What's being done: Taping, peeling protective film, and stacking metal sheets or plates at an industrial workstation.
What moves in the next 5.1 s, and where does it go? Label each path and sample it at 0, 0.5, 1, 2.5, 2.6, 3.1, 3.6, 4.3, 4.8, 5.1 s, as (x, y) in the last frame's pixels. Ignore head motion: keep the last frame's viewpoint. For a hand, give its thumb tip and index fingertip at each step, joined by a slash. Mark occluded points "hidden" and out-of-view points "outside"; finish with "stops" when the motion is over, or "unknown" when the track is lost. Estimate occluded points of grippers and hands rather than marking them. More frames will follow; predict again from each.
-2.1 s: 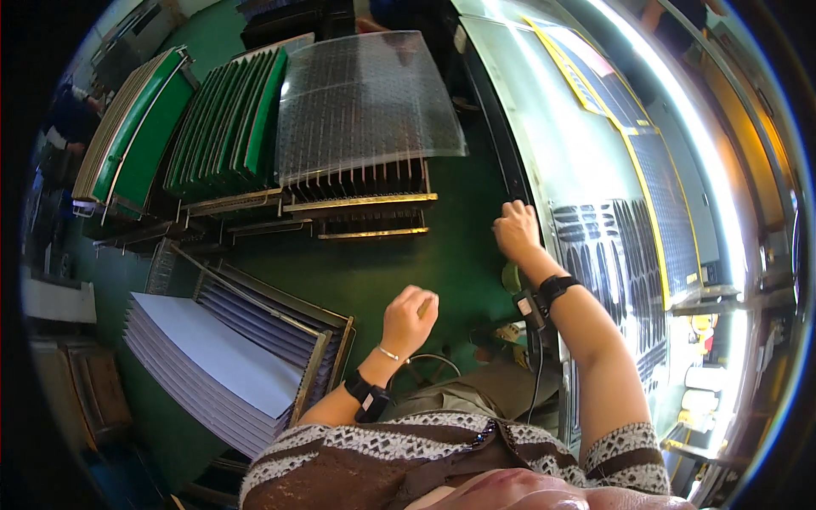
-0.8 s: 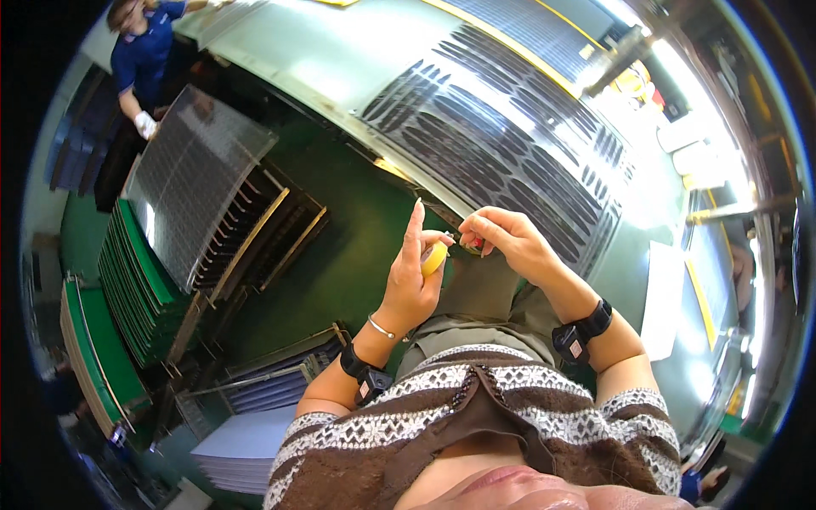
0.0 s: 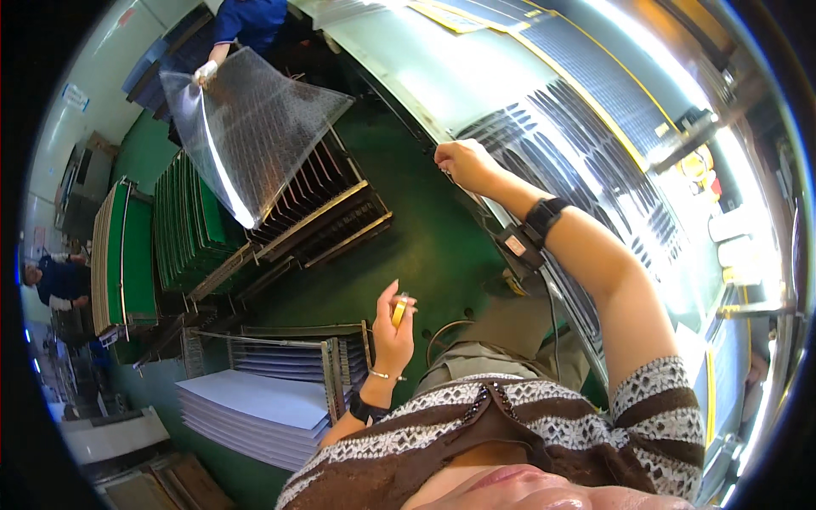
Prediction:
small yellowish clear tape roll: (399, 311) (379, 311) (439, 275) (566, 375) (567, 375) (565, 379) (569, 373) (568, 373) (570, 370) (576, 368)
left hand: (408, 307)/(397, 283) (389, 305)/(377, 286) (450, 269)/(425, 228) (567, 389)/(558, 383) (568, 389)/(560, 383) (566, 393)/(558, 386) (572, 384)/(560, 383) (570, 382)/(558, 385) (572, 381)/(564, 380) (577, 381)/(570, 378)
right hand: (443, 162)/(442, 163) (427, 159)/(431, 155) (471, 236)/(467, 247) (673, 239)/(674, 238) (673, 239)/(674, 238) (672, 238)/(674, 238) (679, 240)/(682, 241) (679, 239)/(681, 240) (642, 279)/(658, 268) (590, 346)/(606, 331)

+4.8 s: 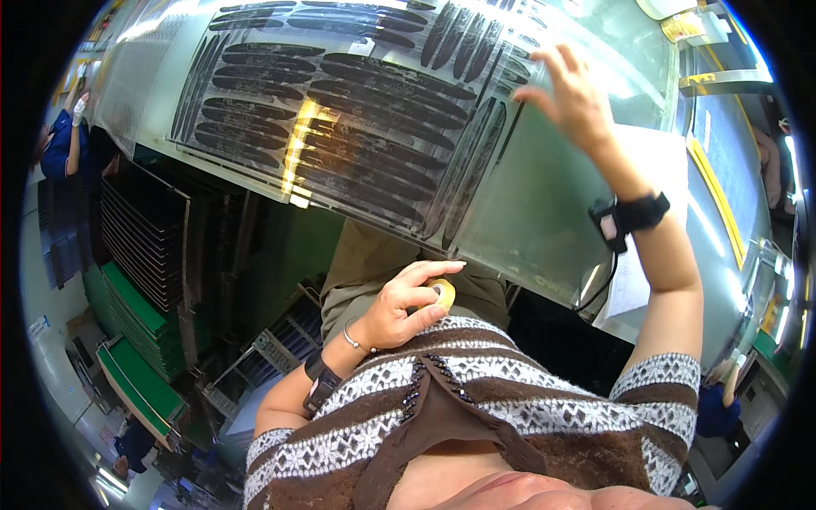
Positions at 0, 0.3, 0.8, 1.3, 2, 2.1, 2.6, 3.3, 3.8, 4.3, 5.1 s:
small yellowish clear tape roll: (440, 295) (444, 292) (443, 282) (439, 270) (443, 283) (449, 285) (458, 240) (474, 231) (476, 228) (463, 238) (459, 244)
clear film sheet with black oval print: (344, 87) (344, 87) (344, 87) (344, 87) (345, 64) (347, 57) (280, 84) (265, 95) (252, 82) (333, 47) (344, 60)
left hand: (445, 314)/(440, 311) (450, 314)/(446, 306) (450, 306)/(441, 300) (438, 286)/(445, 289) (446, 301)/(449, 300) (448, 304)/(450, 302) (458, 251)/(460, 260) (475, 247)/(472, 253) (477, 246)/(477, 244) (464, 253)/(465, 255) (465, 260)/(458, 261)
right hand: (517, 93)/(536, 61) (465, 242)/(476, 210) (475, 204)/(487, 187) (522, 140)/(519, 126) outside outside outside (383, 195)/(340, 130) (365, 140)/(311, 129) (454, 150)/(408, 134) (470, 203)/(476, 198)

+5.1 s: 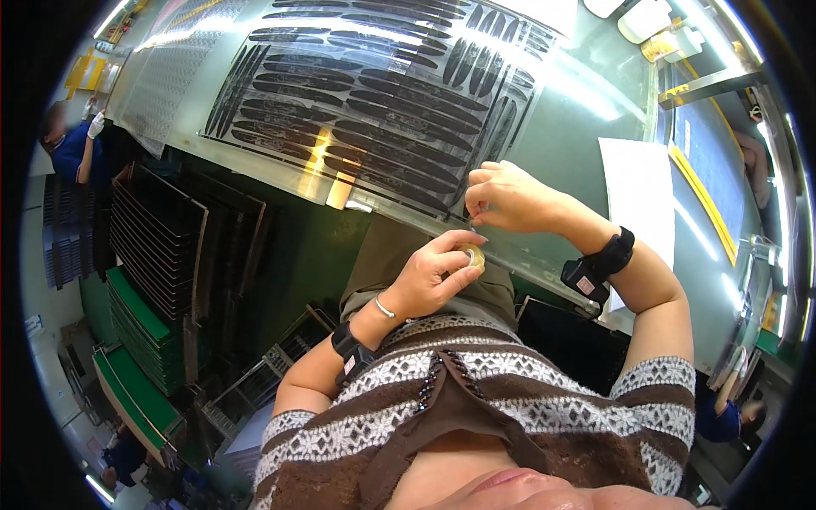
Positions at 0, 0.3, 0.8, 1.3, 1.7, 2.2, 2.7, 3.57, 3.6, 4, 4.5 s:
small yellowish clear tape roll: (471, 258) (471, 263) (478, 259) (472, 275) (471, 270) (434, 293) (430, 282) stops
left hand: (477, 272)/(469, 274) (483, 280)/(472, 273) (489, 279)/(477, 269) (481, 299)/(469, 287) (478, 293)/(465, 284) (449, 320)/(423, 308) (441, 292)/(426, 298) (439, 288)/(430, 299) (439, 288)/(431, 298) (437, 290)/(426, 300) (433, 280)/(426, 296)
right hand: (478, 222)/(483, 217) (476, 220)/(480, 215) (478, 219)/(482, 215) (481, 223)/(482, 219) (475, 226)/(479, 227) (543, 27)/(546, 29) (525, 29)/(532, 33) (531, 29)/(537, 27) (532, 29)/(537, 28) stops

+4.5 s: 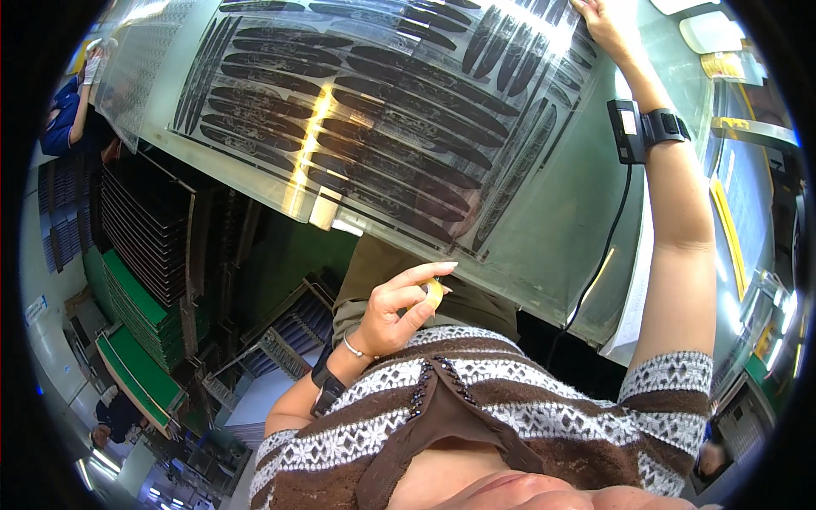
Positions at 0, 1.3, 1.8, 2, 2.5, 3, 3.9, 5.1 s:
small yellowish clear tape roll: (432, 295) (486, 291) (476, 116) outside outside stops
black tape roll: hidden hidden hidden hidden hidden outside (516, 186) (210, 160)
left hand: (435, 304)/(427, 314) (490, 312)/(482, 295) (491, 154)/(470, 116) (449, 137)/(407, 60) (342, 150)/(299, 115) (332, 127)/(278, 76) (338, 123)/(388, 154) (256, 144)/(229, 120)
right hand: (579, 5)/(583, 2) (454, 217)/(462, 207) (471, 114)/(449, 81) outside outside outside (423, 161)/(430, 134) unknown

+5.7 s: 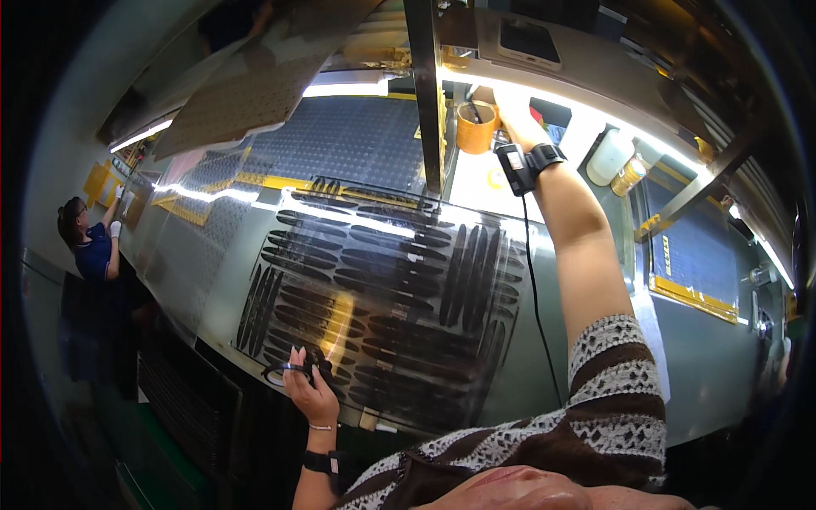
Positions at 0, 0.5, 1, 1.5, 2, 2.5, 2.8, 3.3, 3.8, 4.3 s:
black tape roll: (288, 376) (375, 424) (471, 502) outside (483, 495) (475, 463) (473, 453) (473, 453) (471, 453) (467, 447)
white craft knife: hidden hidden (535, 408) (515, 409) (531, 322) hidden hidden hidden hidden hidden
left hand: (314, 369)/(295, 349) (362, 394)/(379, 377) (456, 465)/(468, 455) (461, 475)/(469, 462) (473, 443)/(500, 430) (464, 456)/(478, 440) (463, 455)/(475, 439) (463, 458)/(474, 441) (461, 460)/(472, 442) (465, 459)/(478, 441)
right hand: (495, 95)/(500, 83) (610, 249)/(588, 250) (509, 411)/(497, 408) (484, 425)/(486, 423) (524, 329)/(528, 317) (543, 214)/(541, 204) (537, 214)/(535, 203) stops

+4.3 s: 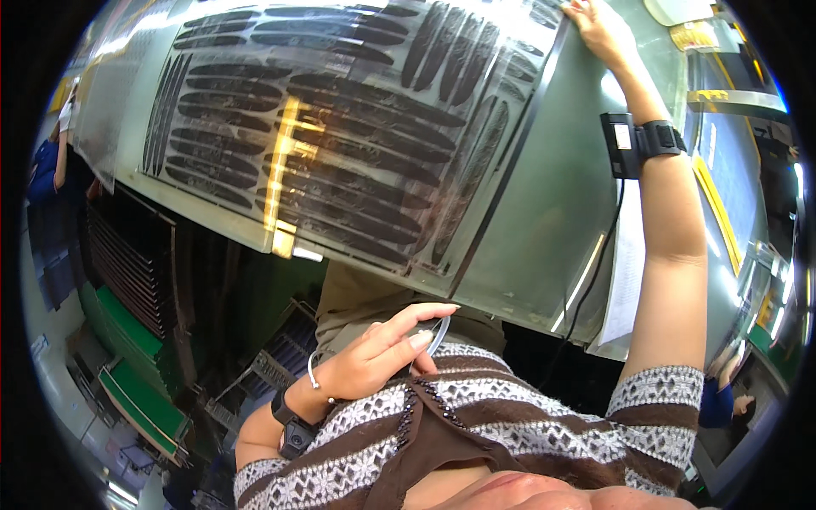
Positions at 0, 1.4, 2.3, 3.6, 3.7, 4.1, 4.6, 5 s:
black tape roll: (432, 334) (424, 331) (423, 311) (429, 304) (429, 304) (427, 298) (434, 290) (432, 293)
white craft knife: hidden hidden (517, 230) (506, 250) (505, 249) (467, 245) (451, 243) (462, 223)
left hand: (426, 338)/(447, 307) (422, 315)/(444, 296) (412, 295)/(428, 282) (445, 329)/(440, 319) (445, 330)/(440, 319) (439, 322)/(431, 321) (431, 311)/(424, 318) (431, 314)/(423, 323)
right hand: (571, 7)/outside (574, 10)/(579, 9) (496, 221)/(485, 212) (476, 258)/(475, 249) (475, 258)/(475, 249) (473, 239)/(470, 234) (459, 241)/(461, 236) (463, 232)/(459, 222)

